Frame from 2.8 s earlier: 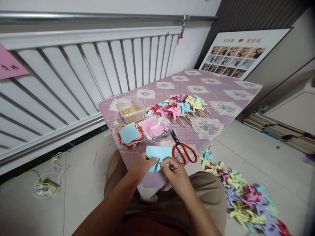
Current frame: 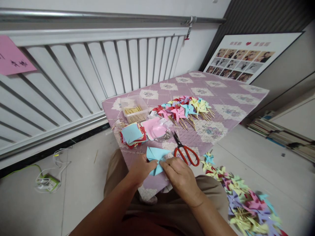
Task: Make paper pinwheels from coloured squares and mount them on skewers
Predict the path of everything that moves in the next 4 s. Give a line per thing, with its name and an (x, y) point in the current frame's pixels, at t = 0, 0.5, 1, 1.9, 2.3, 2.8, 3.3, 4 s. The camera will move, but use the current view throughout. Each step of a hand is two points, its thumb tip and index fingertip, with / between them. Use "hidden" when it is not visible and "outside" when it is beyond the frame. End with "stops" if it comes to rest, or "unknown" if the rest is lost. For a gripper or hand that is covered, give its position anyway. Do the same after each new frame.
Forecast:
light blue paper pinwheel: (157, 159) (156, 157) (155, 157) (163, 166) (166, 158) (164, 156) (163, 157) (161, 157)
right hand: (165, 166)/(157, 163) (162, 166)/(157, 162) (161, 167)/(156, 161) (163, 168)/(161, 169) (165, 159)/(164, 158) (163, 158)/(162, 157) (162, 158)/(161, 159) (172, 159)/(170, 160)

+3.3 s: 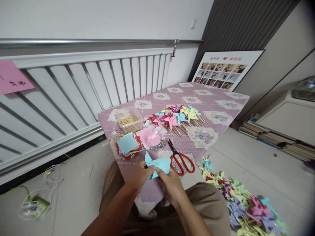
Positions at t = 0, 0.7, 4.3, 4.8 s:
light blue paper pinwheel: (157, 166) (155, 165) (140, 156) (140, 157)
left hand: (155, 167)/(155, 169) (154, 165)/(155, 165) (141, 156)/(140, 157) (140, 156)/(140, 157)
right hand: (156, 167)/(156, 167) (165, 166)/(164, 168) unknown

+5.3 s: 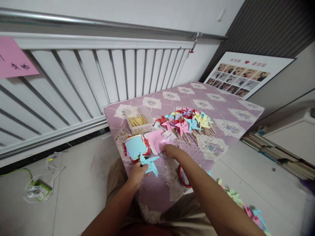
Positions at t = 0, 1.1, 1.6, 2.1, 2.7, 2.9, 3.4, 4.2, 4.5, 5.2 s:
light blue paper pinwheel: (149, 164) (149, 164) (151, 165) (160, 167) (161, 168) (161, 168) (160, 170) (161, 170) (160, 169) (158, 167)

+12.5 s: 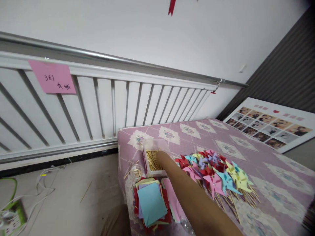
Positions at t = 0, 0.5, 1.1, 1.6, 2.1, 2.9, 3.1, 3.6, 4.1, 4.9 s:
wooden skewer: hidden hidden (196, 227) outside outside hidden hidden hidden hidden outside

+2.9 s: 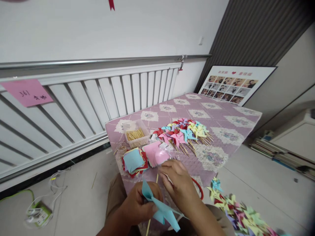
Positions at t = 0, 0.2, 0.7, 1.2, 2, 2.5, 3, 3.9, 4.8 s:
light blue paper pinwheel: (159, 207) (159, 206) (161, 206) (140, 174) (148, 185) (145, 176) (148, 171) (153, 164) (157, 179)
wooden skewer: (153, 205) (151, 205) (153, 207) (137, 206) (154, 194) (164, 201) (172, 216) (175, 179) (178, 187)
left hand: (160, 206)/(155, 207) (159, 205)/(155, 206) (161, 206)/(157, 208) (139, 173)/(137, 179) (145, 179)/(142, 186) (142, 174)/(142, 174) unknown
right hand: (163, 172)/(158, 172) (160, 173)/(157, 173) (164, 173)/(163, 180) (185, 186)/(191, 194) (161, 175)/(159, 181) (163, 175)/(160, 177) (157, 181)/(160, 184) (183, 180)/(177, 177) (179, 182)/(176, 189)

